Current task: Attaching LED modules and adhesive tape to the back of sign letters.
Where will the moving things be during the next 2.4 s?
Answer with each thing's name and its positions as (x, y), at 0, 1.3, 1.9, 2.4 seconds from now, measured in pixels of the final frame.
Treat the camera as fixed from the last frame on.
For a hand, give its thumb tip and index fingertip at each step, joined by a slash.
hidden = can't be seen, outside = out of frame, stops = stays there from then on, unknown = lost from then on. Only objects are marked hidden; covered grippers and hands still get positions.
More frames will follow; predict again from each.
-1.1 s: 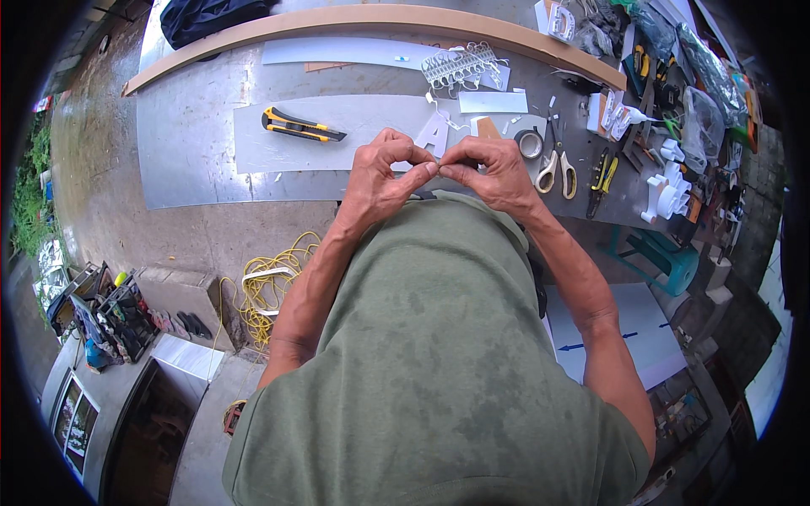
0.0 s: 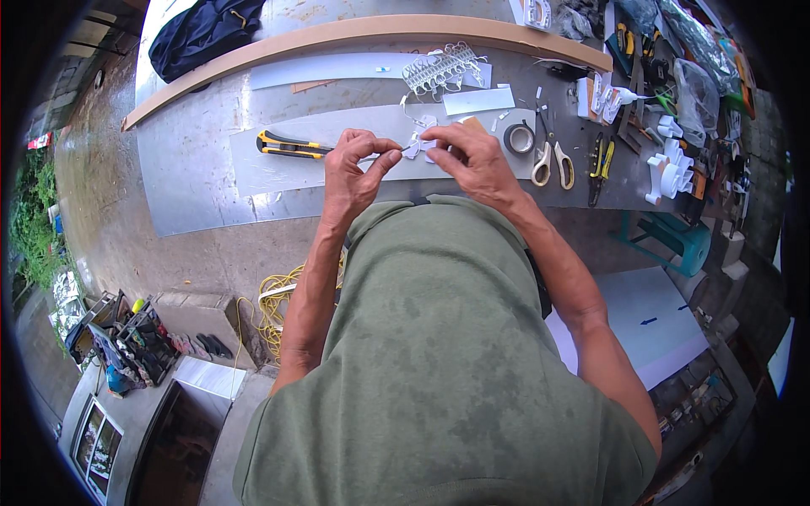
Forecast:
black tape roll: (519, 138) (513, 124) (464, 140) (467, 156)
left hand: (399, 155)/(395, 146) (439, 117)/(441, 88) (461, 169)/(457, 148) (462, 177)/(455, 163)
right hand: (434, 152)/(430, 140) (522, 139)/(519, 128) (492, 139)/(481, 130) (481, 143)/(482, 139)

